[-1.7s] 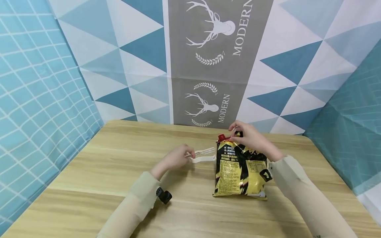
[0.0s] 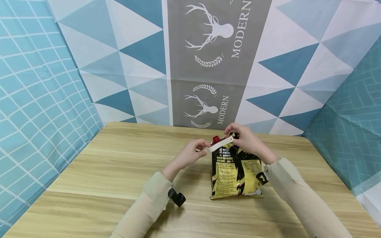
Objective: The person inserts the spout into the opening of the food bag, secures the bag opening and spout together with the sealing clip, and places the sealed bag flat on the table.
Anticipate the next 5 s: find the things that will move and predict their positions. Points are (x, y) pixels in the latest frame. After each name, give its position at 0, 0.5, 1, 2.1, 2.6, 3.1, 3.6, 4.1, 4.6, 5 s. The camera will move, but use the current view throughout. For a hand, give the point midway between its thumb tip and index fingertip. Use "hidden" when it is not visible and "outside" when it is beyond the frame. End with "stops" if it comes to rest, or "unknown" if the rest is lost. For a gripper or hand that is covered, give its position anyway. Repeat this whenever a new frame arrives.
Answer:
left hand: (206, 152) (207, 149) (207, 148) (205, 148) (207, 145) (211, 147) (211, 145) (210, 144) (208, 143) (205, 141)
right hand: (224, 138) (222, 138) (222, 138) (227, 133) (223, 137) (225, 137) (225, 137) (226, 136) (226, 136) (232, 133)

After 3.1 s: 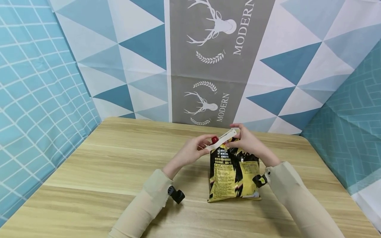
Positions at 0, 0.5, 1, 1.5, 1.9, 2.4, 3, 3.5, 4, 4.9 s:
yellow and black snack bag: (233, 173) (233, 172) (232, 171) (231, 171) (229, 167) (229, 168) (228, 168) (228, 169) (223, 166) (216, 164)
white sealing clip: (223, 139) (224, 140) (223, 141) (223, 140) (220, 137) (221, 138) (219, 139) (218, 139) (213, 137) (203, 137)
red spout: (214, 139) (215, 140) (215, 139) (214, 138) (211, 136) (212, 137) (212, 137) (212, 136) (205, 135) (199, 133)
left hand: (211, 144) (212, 142) (211, 141) (209, 140) (205, 139) (206, 140) (206, 141) (205, 144) (197, 144) (187, 143)
right hand: (225, 135) (226, 134) (226, 134) (226, 133) (232, 131) (228, 136) (227, 134) (227, 134) (232, 143) (230, 144)

